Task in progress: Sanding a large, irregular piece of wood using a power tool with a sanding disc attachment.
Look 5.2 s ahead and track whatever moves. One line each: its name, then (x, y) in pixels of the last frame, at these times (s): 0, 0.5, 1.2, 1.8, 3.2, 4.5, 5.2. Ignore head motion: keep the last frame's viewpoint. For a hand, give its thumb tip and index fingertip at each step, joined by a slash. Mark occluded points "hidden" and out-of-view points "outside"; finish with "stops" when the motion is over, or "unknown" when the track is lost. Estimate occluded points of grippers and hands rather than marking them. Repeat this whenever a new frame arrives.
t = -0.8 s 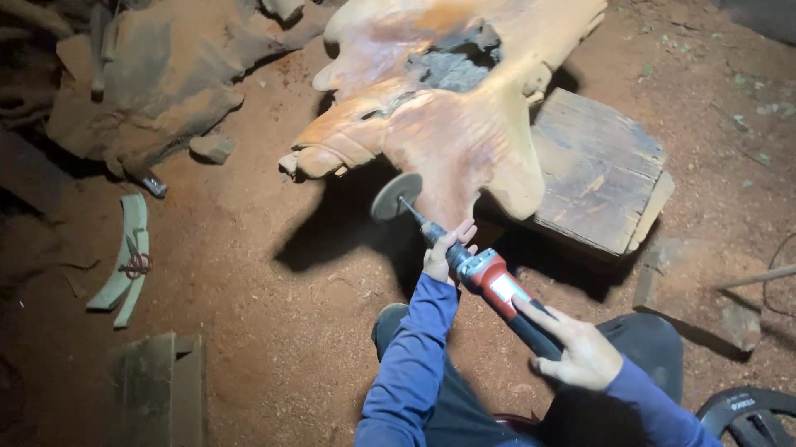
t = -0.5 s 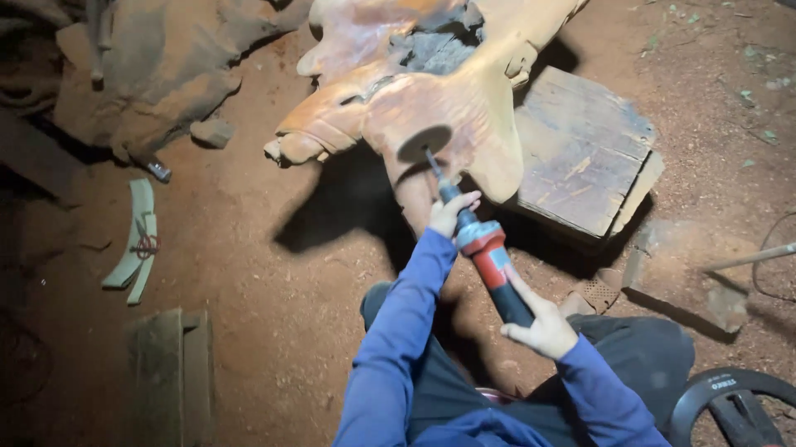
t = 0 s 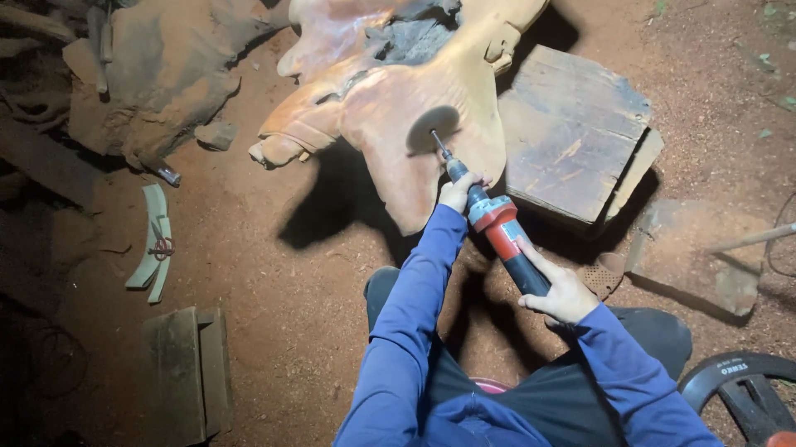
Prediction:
red and black grinder with sanding disc: (495, 220) (501, 245) (534, 258) (561, 261) (547, 252) (535, 204) (500, 215)
left hand: (486, 173)/(481, 178) (490, 199)/(490, 204) (504, 228)/(511, 225) (527, 228)/(537, 233) (510, 224)/(520, 229) (502, 178)/(518, 167) (484, 177)/(480, 179)
right hand: (520, 308)/(522, 245) (528, 333)/(528, 271) (606, 343)/(568, 279) (637, 355)/(597, 289) (629, 332)/(584, 276) (603, 269)/(573, 211) (536, 297)/(530, 233)

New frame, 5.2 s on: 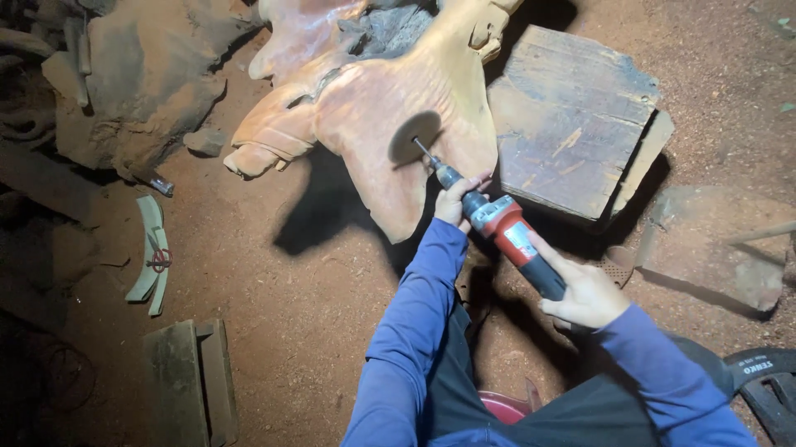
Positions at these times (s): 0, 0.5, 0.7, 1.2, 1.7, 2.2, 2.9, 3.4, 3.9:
red and black grinder with sanding disc: (499, 220) (497, 229) (491, 223) (487, 206) (485, 199) (495, 219) (498, 211) (490, 211) (498, 217)
left hand: (479, 178)/(475, 179) (484, 181)/(480, 182) (481, 174)/(479, 175) (477, 154)/(469, 158) (477, 147)/(467, 152) (483, 170)/(470, 176) (490, 163)/(483, 167) (480, 164)/(476, 166) (487, 171)/(485, 172)
right hand: (542, 310)/(532, 239) (524, 322)/(527, 250) (519, 315)/(521, 243) (517, 298)/(519, 221) (511, 293)/(515, 216) (523, 314)/(525, 239) (522, 308)/(527, 232) (517, 306)/(519, 231) (523, 311)/(528, 237)

